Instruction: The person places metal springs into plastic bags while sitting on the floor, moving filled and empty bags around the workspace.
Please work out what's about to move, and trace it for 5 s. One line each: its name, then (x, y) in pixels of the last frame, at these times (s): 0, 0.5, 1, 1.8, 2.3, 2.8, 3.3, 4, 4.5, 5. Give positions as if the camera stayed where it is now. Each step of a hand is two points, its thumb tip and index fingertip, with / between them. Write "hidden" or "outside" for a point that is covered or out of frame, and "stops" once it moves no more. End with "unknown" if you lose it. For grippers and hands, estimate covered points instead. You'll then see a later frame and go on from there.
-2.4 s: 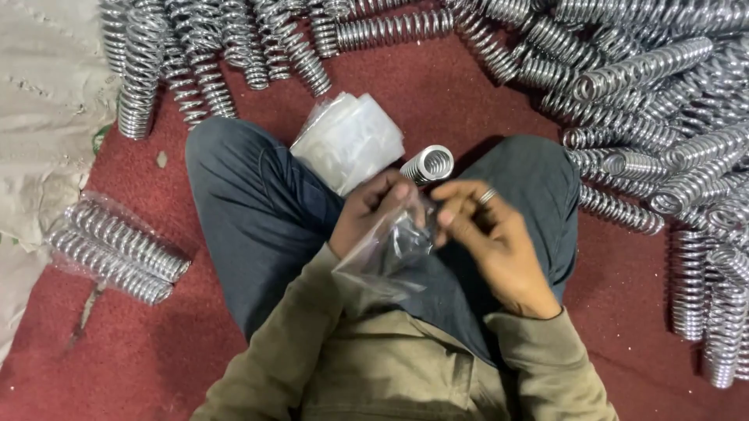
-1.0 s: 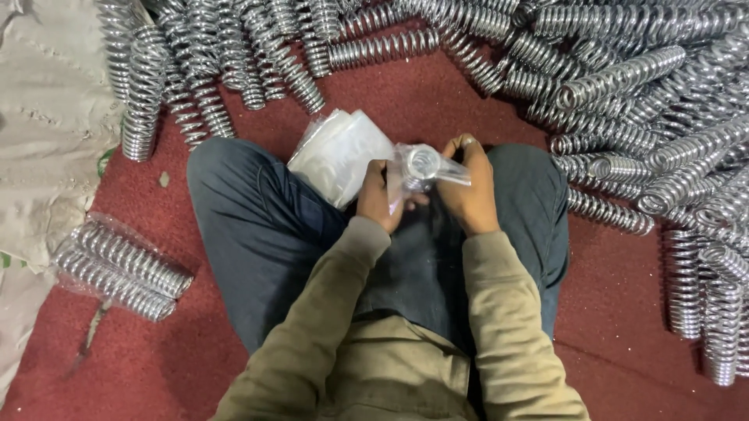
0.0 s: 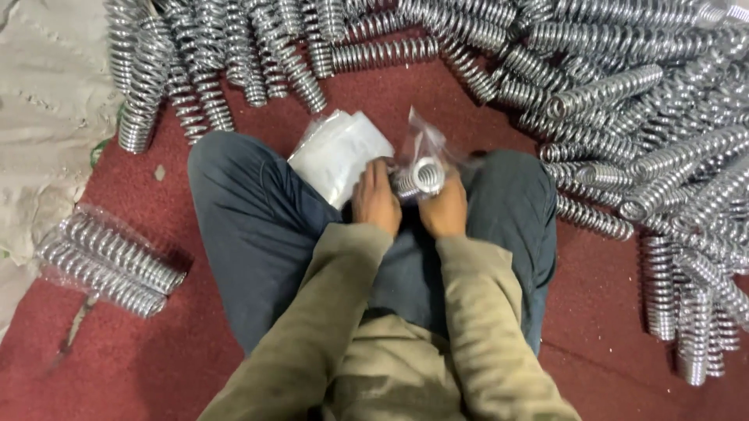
chrome coil spring: (419, 178) (413, 163) (425, 200) (58, 352) (88, 331) stops
clear plastic bag: (421, 158) (414, 155) (423, 200) (55, 350) (88, 331) stops
chrome coil spring: (468, 68) (468, 68) (468, 68) (461, 89) (439, 150) (668, 215) (489, 201) (399, 186) (400, 210) (400, 210)
clear plastic bag: hidden hidden hidden hidden hidden hidden hidden (317, 115) (417, 326) (385, 315)
chrome coil spring: (295, 68) (295, 68) (295, 68) (295, 68) (266, 51) (272, 162) (413, 100) (461, 114) stops
left hand: (390, 194)/(389, 164) (415, 218)/(398, 174) (461, 227)/(478, 190) (115, 357)/(62, 370) (313, 72)/(256, 67) (232, 126)/(253, 108) (381, 145)/(398, 45) (296, 120)/(302, 103) (410, 272)/(418, 255) (386, 232)/(389, 249)
right hand: (422, 181)/(435, 164) (419, 209)/(420, 184) (444, 207)/(454, 170) (461, 108)/(476, 87) (442, 160)/(421, 169) (687, 197)/(666, 192) (454, 209)/(497, 214) (360, 198)/(391, 160) (461, 256)/(450, 272) (427, 258)/(421, 260)

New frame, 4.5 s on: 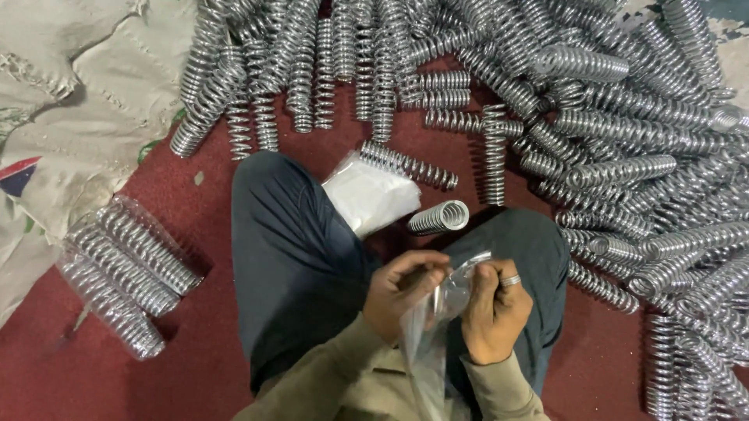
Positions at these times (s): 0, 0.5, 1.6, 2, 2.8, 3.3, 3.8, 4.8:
chrome coil spring: (439, 218) (439, 218) (448, 193) (445, 239) (177, 226) (86, 307) (73, 304) (126, 290)
clear plastic bag: (439, 327) (412, 313) (457, 184) (447, 236) (174, 220) (80, 305) (68, 303) (124, 288)
chrome coil spring: (408, 166) (408, 166) (408, 166) (408, 166) (408, 166) (408, 166) (400, 166) (448, 186)
left hand: (439, 276)/(446, 263) (417, 239)/(418, 255) (441, 236)/(420, 203) (451, 235)/(457, 238) (209, 250)/(185, 236) (198, 331)/(143, 303) (188, 309)/(149, 279) (351, 121)/(355, 106)
right hand: (489, 266)/(475, 282) (454, 267)/(447, 269) (415, 261)/(455, 211) (444, 259)/(440, 252) (379, 270)/(366, 248) (412, 268)/(405, 248) (416, 192)/(426, 167) (429, 184)/(449, 168)

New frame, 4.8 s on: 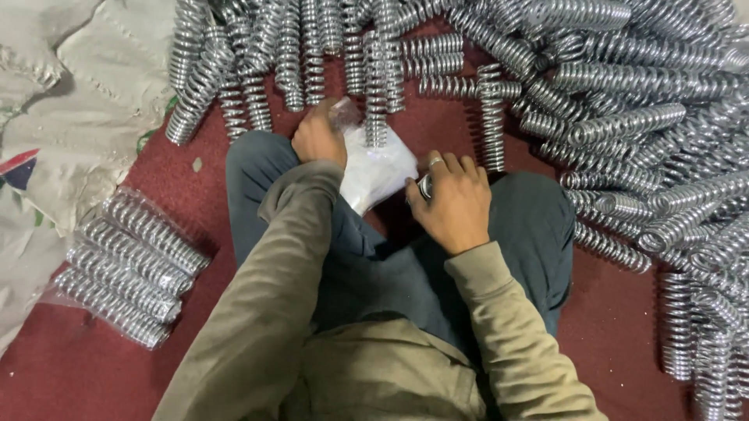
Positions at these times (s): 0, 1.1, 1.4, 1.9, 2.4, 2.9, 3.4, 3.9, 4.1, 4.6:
chrome coil spring: (491, 119) (491, 119) (491, 119) (491, 119) (491, 119) (491, 119) (483, 124) (470, 144) (434, 188) (435, 175)
chrome coil spring: (428, 187) (436, 200) (436, 200) (438, 187) (420, 236) (425, 229) (45, 313) (95, 314) stops
clear plastic bag: (343, 115) (424, 274) (423, 243) (436, 173) (422, 242) (425, 226) (42, 311) (95, 314) stops
left hand: (330, 123)/(334, 107) (422, 198)/(430, 205) (397, 200)/(400, 194) (424, 212)/(416, 186) (453, 240)/(456, 210) (425, 258)/(389, 221) (98, 314)/(17, 320) (327, 166)/(313, 147) (363, 159)/(343, 139) (347, 91)/(361, 82)
right hand: (407, 186)/(429, 168) (458, 204)/(461, 211) (429, 195)/(432, 201) (426, 228)/(432, 214) (428, 243)/(427, 258) (452, 255)/(433, 227) (468, 163)/(498, 131) (426, 164)/(453, 148) (406, 194)/(414, 177) (419, 160)/(467, 115)

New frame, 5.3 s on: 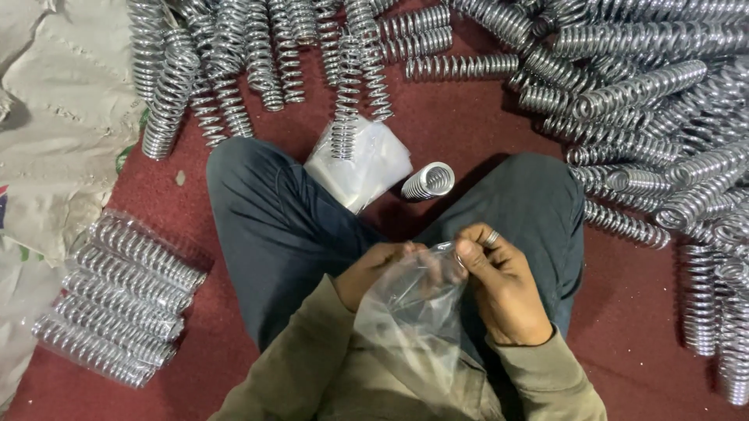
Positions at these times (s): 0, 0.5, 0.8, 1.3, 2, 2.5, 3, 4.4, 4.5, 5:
chrome coil spring: (427, 182) (427, 182) (428, 171) (402, 147) (410, 176) (20, 372) (72, 367) stops
clear plastic bag: (412, 316) (423, 213) (430, 171) (419, 147) (418, 176) (17, 369) (72, 367) stops
chrome coil spring: (371, 64) (371, 64) (371, 64) (371, 64) (371, 64) (371, 64) (379, 55) (418, 194) stops
clear plastic bag: hidden hidden hidden hidden hidden hidden hidden (402, 292) (421, 312) (419, 236)
left hand: (417, 242)/(426, 272) (396, 168)/(405, 175) (405, 191)/(391, 158) (421, 213)/(397, 167) (408, 208)/(375, 174) (57, 361)/(14, 396) (282, 171)/(272, 161) (409, 265)/(419, 249) (440, 266)/(438, 255) (415, 171)/(419, 170)
right hand: (463, 239)/(456, 247) (430, 169)/(439, 165) (444, 174)/(444, 171) (422, 194)/(421, 175) (449, 189)/(429, 166) (384, 145)/(381, 134) (396, 74)/(409, 56) (476, 226)/(466, 243) (446, 247)/(459, 255) (448, 163)/(448, 170)

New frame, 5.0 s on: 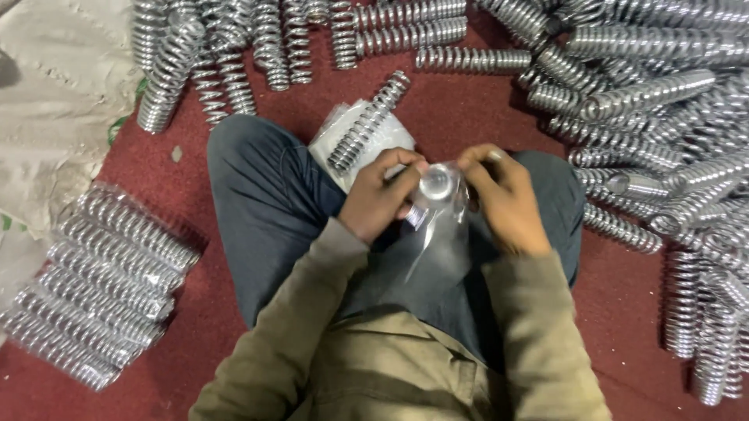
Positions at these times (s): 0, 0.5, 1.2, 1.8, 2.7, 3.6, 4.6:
chrome coil spring: (434, 185) (427, 180) (426, 193) (359, 167) (94, 262) stops
clear plastic bag: (435, 228) (436, 167) (432, 193) (367, 164) (90, 260) stops
chrome coil spring: (369, 120) (369, 120) (369, 120) (369, 120) (378, 125) (440, 161) (437, 169)
left hand: (427, 162)/(431, 162) (405, 191)/(402, 159) (462, 192)/(462, 158) (373, 206)/(337, 174) (217, 202)/(172, 178) (362, 135)/(340, 103) (405, 122)/(416, 97)
right hand: (460, 157)/(459, 164) (442, 186)/(445, 166) (431, 223)/(419, 222) (419, 230)/(410, 190) (387, 124)/(368, 126) (441, 145)/(483, 114) (474, 106)/(478, 98)

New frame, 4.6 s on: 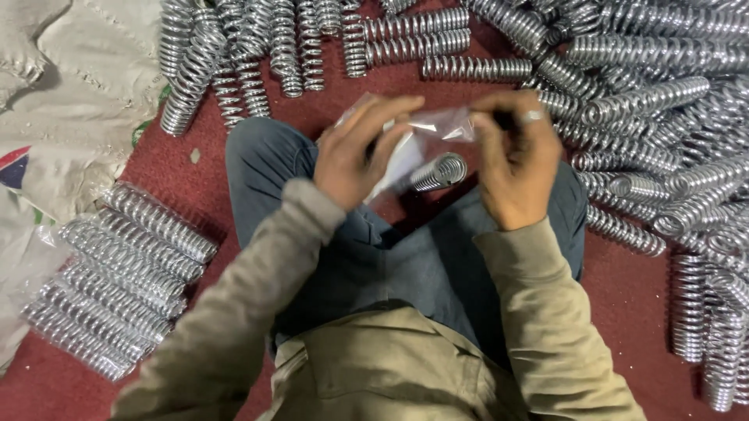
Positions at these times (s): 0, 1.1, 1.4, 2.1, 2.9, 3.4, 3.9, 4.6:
chrome coil spring: (439, 173) (439, 173) (436, 167) (422, 152) (359, 179) (132, 227) (133, 241) (133, 241)
clear plastic bag: (421, 134) (428, 235) (427, 155) (424, 144) (352, 172) (127, 224) (130, 238) (130, 238)
chrome coil spring: (476, 69) (476, 69) (476, 69) (476, 69) (476, 69) (461, 76) (445, 72) (437, 151)
left hand: (409, 126)/(420, 102) (426, 157)/(428, 167) (402, 160)/(396, 163) (436, 212)/(416, 158) (374, 201)/(346, 168) (181, 238)/(126, 221) (368, 137)/(336, 106) (380, 104)/(338, 62)
right hand: (474, 111)/(477, 103) (468, 157)/(466, 165) (434, 167)/(438, 171) (440, 199)/(433, 170) (381, 228)/(371, 191) (404, 84)/(417, 50) (422, 80)/(443, 43) (416, 167)/(461, 111)

